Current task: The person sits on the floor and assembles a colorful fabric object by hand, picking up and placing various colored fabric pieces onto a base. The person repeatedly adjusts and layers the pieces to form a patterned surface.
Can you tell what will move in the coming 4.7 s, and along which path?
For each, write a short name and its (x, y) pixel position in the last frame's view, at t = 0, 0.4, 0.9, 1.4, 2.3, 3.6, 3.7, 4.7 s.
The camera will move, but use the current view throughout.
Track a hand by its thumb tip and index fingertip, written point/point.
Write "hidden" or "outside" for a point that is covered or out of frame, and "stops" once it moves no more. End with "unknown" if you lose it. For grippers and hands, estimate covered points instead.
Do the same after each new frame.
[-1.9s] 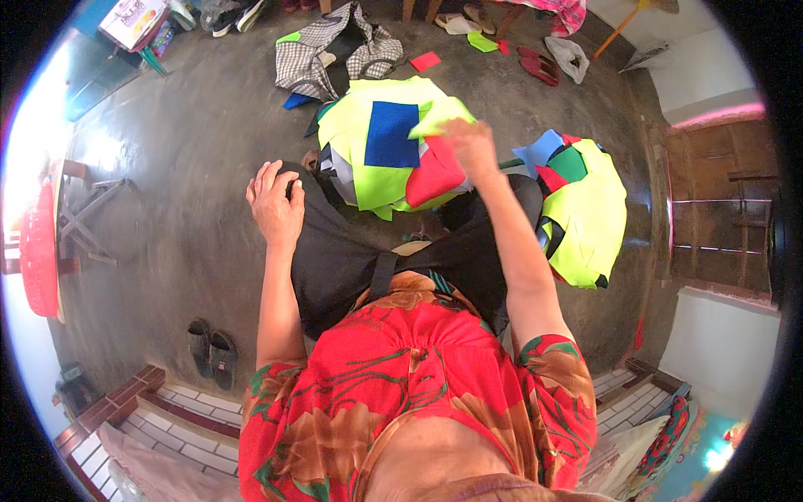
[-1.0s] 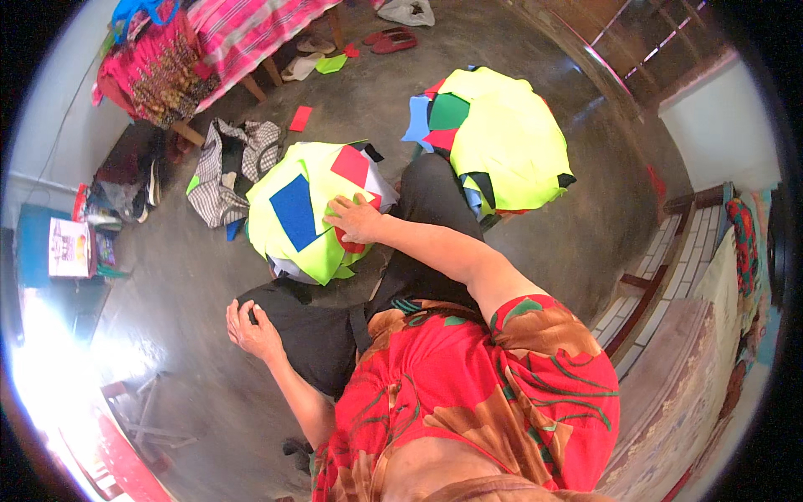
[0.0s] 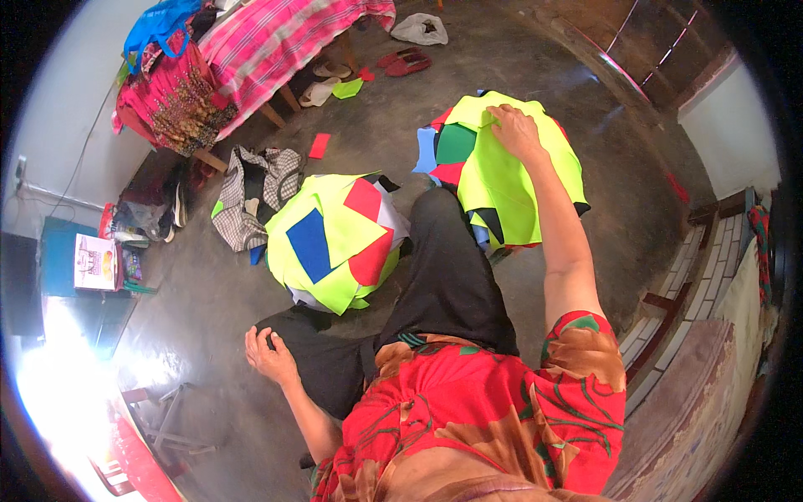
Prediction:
neon yellow fabric piece: (483, 115) (483, 111) (483, 121) (394, 203) (381, 275) (338, 273) (338, 276) (334, 279)
left hand: (273, 337)/(267, 332) (273, 337)/(268, 333) (274, 336)/(269, 332) (276, 336)/(269, 331) (395, 282)/(368, 266) (316, 262)/(322, 255) (319, 267)/(324, 262) (319, 285)/(318, 287)
right hand: (496, 127)/(491, 110) (497, 114)/(498, 112) (505, 109)/(503, 107) (416, 175)/(404, 178) (374, 261)/(382, 263) (393, 191)/(384, 198) stops

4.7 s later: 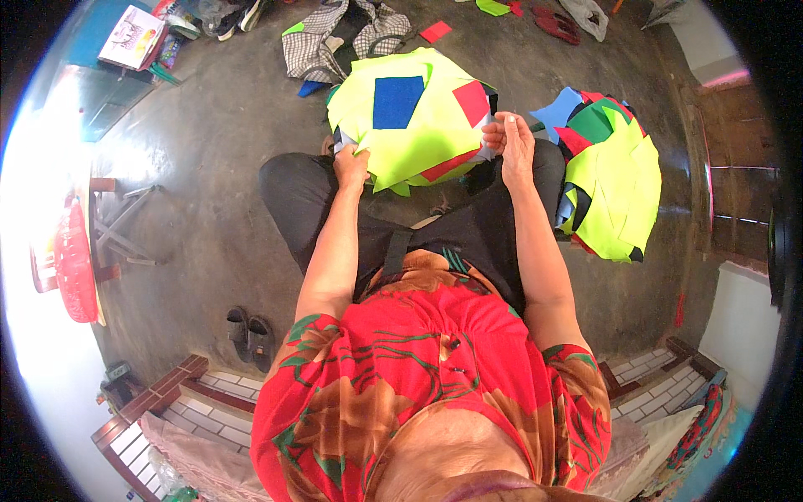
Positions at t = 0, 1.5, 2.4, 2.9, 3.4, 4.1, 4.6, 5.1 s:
neon yellow fabric piece: hidden (653, 184) (651, 166) (654, 166) (659, 174) (650, 157) (455, 157) (424, 167)
neon yellow fabric piece: hidden hidden (644, 185) (651, 190) (642, 202) (651, 203) (497, 193) (483, 197)
left hand: (368, 149)/(364, 151) (398, 167)/(399, 139) stops
right hand: (512, 116)/(496, 116) (567, 150)/(572, 142) (634, 175)/(638, 171) (641, 176)/(641, 179) (663, 198)/(659, 195) (684, 179)/(678, 165) (492, 140)/(478, 129) (462, 149)/(457, 159)

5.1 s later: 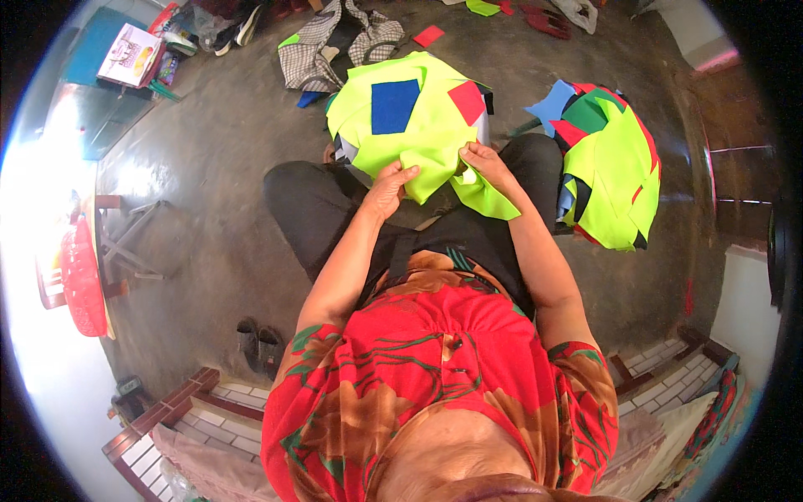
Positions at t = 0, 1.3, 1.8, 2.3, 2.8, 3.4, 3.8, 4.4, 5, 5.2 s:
neon yellow fabric piece: (424, 168) (359, 123) (364, 112) stops
neon yellow fabric piece: (484, 195) (485, 192) (484, 188) (480, 186) (448, 184) (471, 129) (473, 80) (475, 103) (455, 110) (455, 105)
left hand: (417, 165)/(424, 159) (351, 143)/(335, 130) (418, 163)/(406, 142) (452, 169)/(449, 170) (416, 165)/(416, 167) (417, 171)/(414, 169) (423, 171)/(422, 169) (421, 174)/(419, 172) (415, 179)/(413, 177) (408, 179)/(408, 178)
right hand: (461, 148)/(456, 158) (464, 145)/(457, 151) (466, 141)/(456, 145) (465, 138)/(454, 140) (447, 169)/(440, 152) (469, 115)/(465, 107) (485, 81)/(485, 73) (482, 113)/(504, 95) (438, 146)/(449, 116) (436, 149)/(446, 118)

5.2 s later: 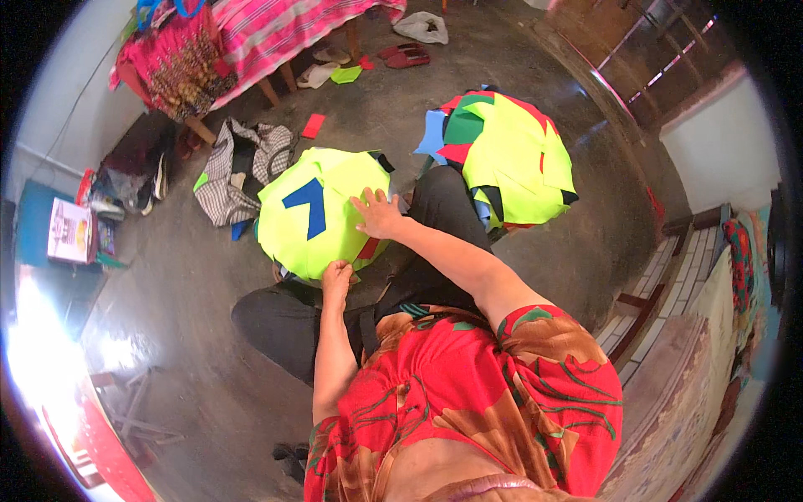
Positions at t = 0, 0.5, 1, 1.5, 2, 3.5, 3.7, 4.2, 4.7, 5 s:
neon yellow fabric piece: (512, 136) (512, 136) (512, 136) (511, 135) (488, 107) (278, 173) (292, 191) (307, 207) stops
left hand: (351, 265)/(351, 264) (349, 268)/(348, 267) (348, 269)/(347, 268) (350, 269)/(349, 269) (353, 262)/(353, 262) (274, 180)/(255, 160) (298, 209)/(279, 199) (311, 237)/(283, 230) (330, 262)/(320, 254) (329, 264)/(324, 257)
right hand: (360, 228)/(356, 197) (475, 179)/(484, 149) (499, 180)/(509, 159) (507, 167)/(508, 158) (509, 109)/(503, 105) (394, 219)/(387, 223) (390, 219)/(384, 224) (388, 222)/(382, 227) (387, 236)/(381, 236) (468, 201)/(475, 180)

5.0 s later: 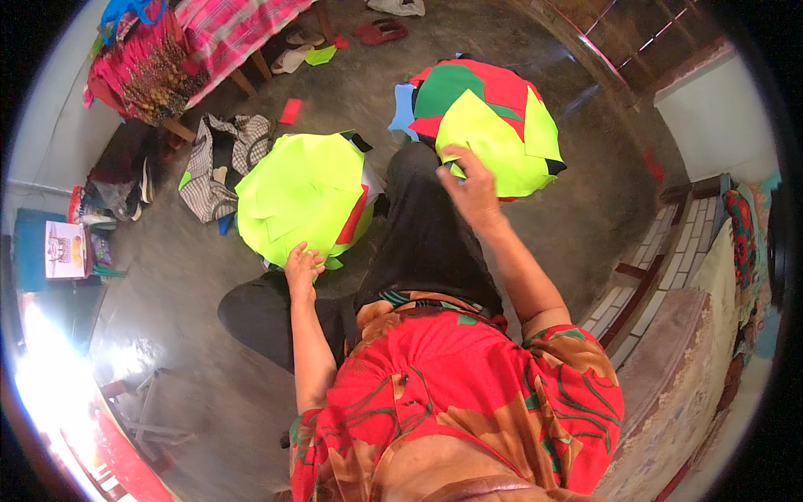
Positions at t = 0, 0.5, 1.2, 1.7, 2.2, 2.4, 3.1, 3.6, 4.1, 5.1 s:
neon yellow fabric piece: (474, 125) (474, 125) (468, 127) (491, 117) (389, 169) (349, 223) (279, 231) (254, 218) (281, 233) (279, 233)
neon yellow fabric piece: (512, 166) (512, 166) (506, 158) (522, 158) (425, 166) (394, 212) stops
left hand: (310, 251)/(306, 243) (312, 249)/(308, 243) (318, 248)/(315, 241) (320, 246)/(317, 239) (330, 238)/(333, 225) (335, 244)/(350, 231) (267, 241)/(267, 228) (243, 238)/(243, 226) (287, 248)/(279, 241) (289, 250)/(268, 250)
right hand: (442, 176)/(447, 153) (472, 158)/(485, 131) (475, 148)/(470, 130) (509, 126)/(504, 123) (432, 144)/(416, 140) (375, 189)/(366, 193) (361, 207)/(363, 214) stops

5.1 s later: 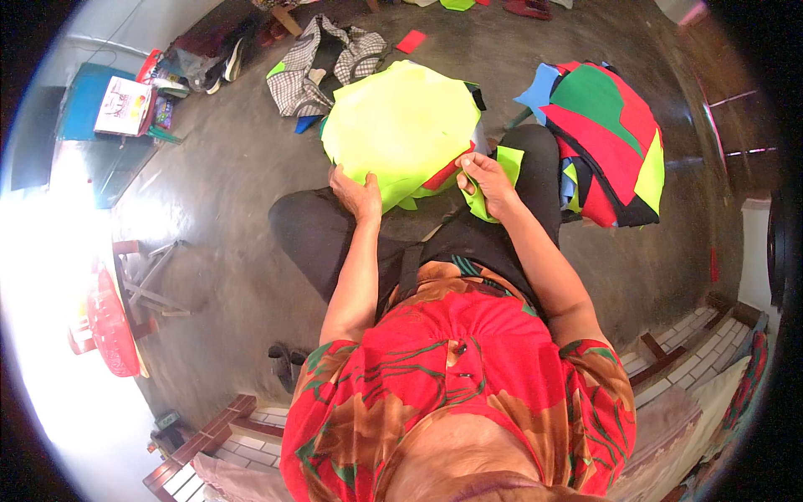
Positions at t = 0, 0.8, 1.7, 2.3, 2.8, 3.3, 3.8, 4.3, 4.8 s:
neon yellow fabric piece: (497, 179) (500, 183) (432, 166) (422, 139) (424, 140) (449, 152) stops
neon yellow fabric piece: (650, 176) (650, 176) (650, 176) (650, 176) (650, 176) (650, 176) (650, 176) (651, 154) (627, 119)
left hand: (367, 173)/(345, 165) (475, 191)/(464, 164) (398, 141)/(395, 143) (408, 153)/(399, 139) (413, 165)/(395, 153) (414, 186)/(411, 158) stops
right hand: (464, 159)/(460, 166) (475, 148)/(463, 149) (483, 145)/(471, 148) (482, 145)/(471, 149) (478, 147)/(469, 150) (477, 152)/(467, 154) (648, 153)/(663, 147) (645, 161)/(650, 162) (622, 125)/(634, 121)

